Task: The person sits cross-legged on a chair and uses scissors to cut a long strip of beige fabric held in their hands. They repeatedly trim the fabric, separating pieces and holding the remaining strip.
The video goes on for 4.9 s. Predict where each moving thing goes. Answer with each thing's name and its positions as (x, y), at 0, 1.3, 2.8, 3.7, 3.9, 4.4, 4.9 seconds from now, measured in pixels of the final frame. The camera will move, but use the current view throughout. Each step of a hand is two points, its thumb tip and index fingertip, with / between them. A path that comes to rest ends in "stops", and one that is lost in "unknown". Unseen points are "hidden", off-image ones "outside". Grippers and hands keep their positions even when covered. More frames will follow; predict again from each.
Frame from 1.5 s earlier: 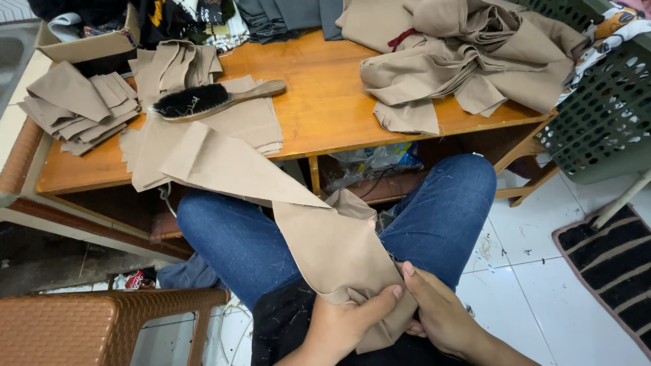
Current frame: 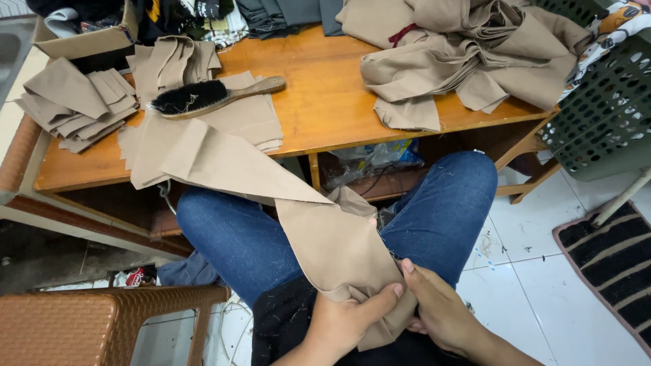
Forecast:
long beige fabric strip: (330, 242) (310, 229) (327, 242) (335, 242) stops
small black scissors: (400, 265) (418, 284) (406, 283) (404, 273) stops
left hand: (398, 287)/(396, 267) (334, 250)/(324, 219) (379, 273)/(375, 271) (384, 274)/(375, 260) stops
right hand: (404, 261)/(401, 297) (386, 287)/(398, 294) (408, 273)/(371, 281) (408, 264)/(399, 304) (407, 264)/(401, 304) stops

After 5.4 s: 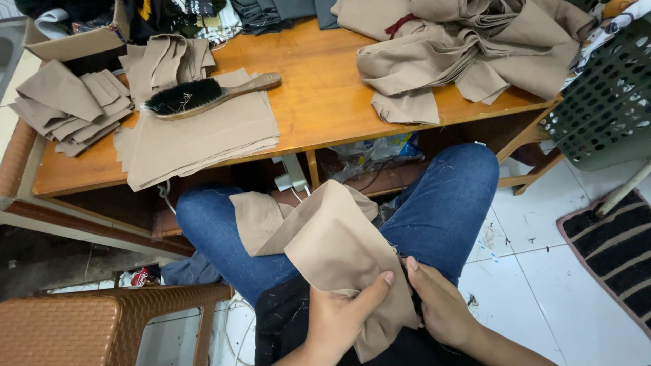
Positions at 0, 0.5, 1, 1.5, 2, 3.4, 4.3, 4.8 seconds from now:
small black scissors: (405, 265) (404, 265) (416, 279) (418, 289) (414, 287) (399, 269) (398, 268) (403, 272)
left hand: (388, 275)/(381, 265) (389, 274)/(386, 256) (389, 274)/(389, 247) (356, 270)/(347, 236) (375, 269)/(369, 244) (380, 271)/(368, 257) (382, 272)/(370, 253) (386, 273)/(376, 251)
right hand: (410, 258)/(404, 295) (409, 256)/(404, 299) (430, 270)/(399, 280) (387, 294)/(405, 300) (394, 292)/(402, 297) (405, 264)/(371, 289) (403, 263)/(376, 295) (415, 290)/(405, 264)

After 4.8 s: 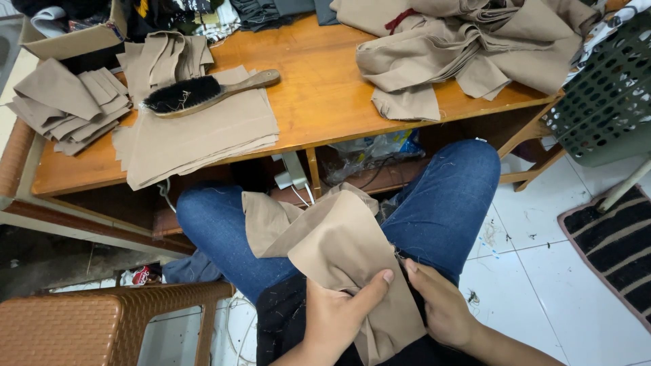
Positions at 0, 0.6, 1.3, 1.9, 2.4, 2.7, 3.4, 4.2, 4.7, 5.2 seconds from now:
long beige fabric strip: (341, 247) (342, 247) (345, 246) (344, 246) (345, 246) (346, 246) (347, 247) (352, 247) stops
small black scissors: (405, 269) (406, 267) (406, 266) (407, 269) (406, 265) (406, 265) (405, 263) (409, 263) (418, 265) (444, 244)
left hand: (388, 271)/(377, 248) (390, 273)/(383, 238) (393, 273)/(378, 243) (393, 272)/(390, 244) (392, 274)/(378, 247) (394, 273)/(380, 247) (396, 273)/(389, 249) (397, 278)/(384, 253) (400, 279)/(390, 249) (404, 283)/(390, 248)
right hand: (416, 287)/(407, 261) (409, 255)/(383, 285) (410, 255)/(382, 286) (415, 285)/(407, 258) (411, 255)/(381, 281) (411, 254)/(380, 281) (409, 254)/(372, 277) (413, 250)/(380, 270) (433, 248)/(394, 247) (418, 246)/(412, 251)

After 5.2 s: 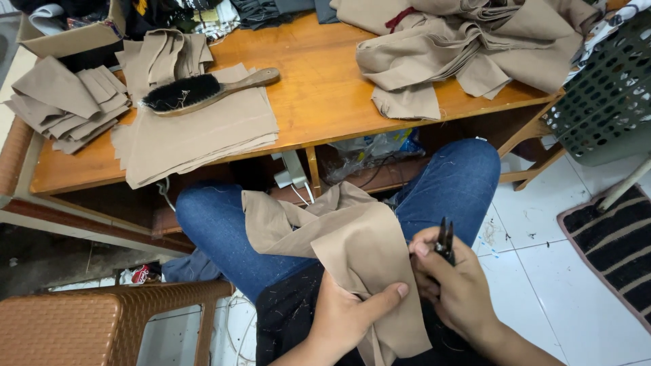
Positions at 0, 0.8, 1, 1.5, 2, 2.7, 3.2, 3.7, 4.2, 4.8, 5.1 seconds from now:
long beige fabric strip: (357, 248) (355, 246) (355, 246) (357, 246) (359, 246) (359, 246) (359, 246) (351, 242) (334, 252) (336, 261) (330, 255)
small black scissors: (445, 244) (419, 279) (418, 276) (418, 274) (417, 269) (414, 260) (414, 259) (416, 265) (406, 278) (413, 281) (410, 277)
left hand: (404, 284)/(391, 248) (403, 288)/(396, 252) (403, 285)/(396, 253) (404, 285)/(395, 253) (404, 285)/(391, 251) (404, 286)/(393, 255) (405, 286)/(391, 250) (397, 277)/(385, 252) (302, 265)/(344, 229) (312, 240)/(362, 220) (379, 280)/(381, 249)
right hand: (419, 246)/(412, 251) (423, 260)/(388, 253) (425, 284)/(418, 260) (425, 277)/(418, 257) (423, 256)/(400, 270) (420, 250)/(379, 263) (419, 248)/(374, 263) (395, 279)/(401, 279) (387, 287)/(366, 266) (395, 292)/(379, 288) (403, 293)/(386, 267)

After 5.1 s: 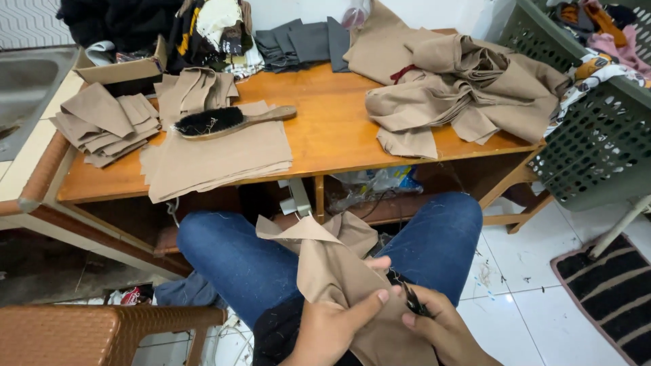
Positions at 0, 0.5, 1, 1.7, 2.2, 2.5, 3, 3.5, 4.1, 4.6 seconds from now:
small black scissors: (411, 297) (395, 296) (396, 294) (396, 296) (394, 299) (394, 299) (393, 294) (393, 291) (400, 303) (395, 289)
left hand: (386, 290)/(387, 265) (381, 291)/(357, 312) (386, 292)/(355, 272) (391, 293)/(376, 271) (391, 292)/(380, 272) (391, 293)/(380, 273) (392, 294)/(382, 277) (390, 291)/(368, 261) (392, 295)/(370, 258) (395, 299)/(376, 267)
right hand: (405, 312)/(389, 287) (412, 286)/(372, 290) (405, 288)/(377, 300) (406, 295)/(385, 298) (409, 303)/(391, 298) (411, 314)/(394, 295) (400, 292)/(398, 321) (398, 286)/(404, 321) (409, 301)/(395, 296) (397, 283)/(412, 316)

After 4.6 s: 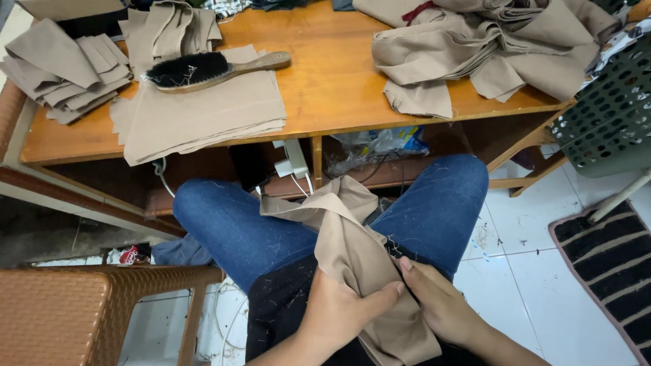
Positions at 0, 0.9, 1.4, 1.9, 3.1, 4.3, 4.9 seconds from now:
long beige fabric strip: (350, 252) (348, 251) (343, 243) (312, 248) (295, 157) (304, 123) (304, 131)
small black scissors: (399, 265) (397, 262) (415, 274) (408, 276) (391, 289) (392, 276) (421, 283)
left hand: (400, 282)/(379, 244) (398, 282)/(386, 254) (376, 258)/(377, 230) (223, 188)/(220, 170) outside (298, 190)/(325, 177) (314, 169)/(355, 150)
right hand: (401, 259)/(415, 295) (402, 256)/(409, 293) (393, 275)/(396, 284) (386, 280)/(390, 284) (369, 288)/(374, 299) (371, 286)/(362, 254) (393, 281)/(412, 290)

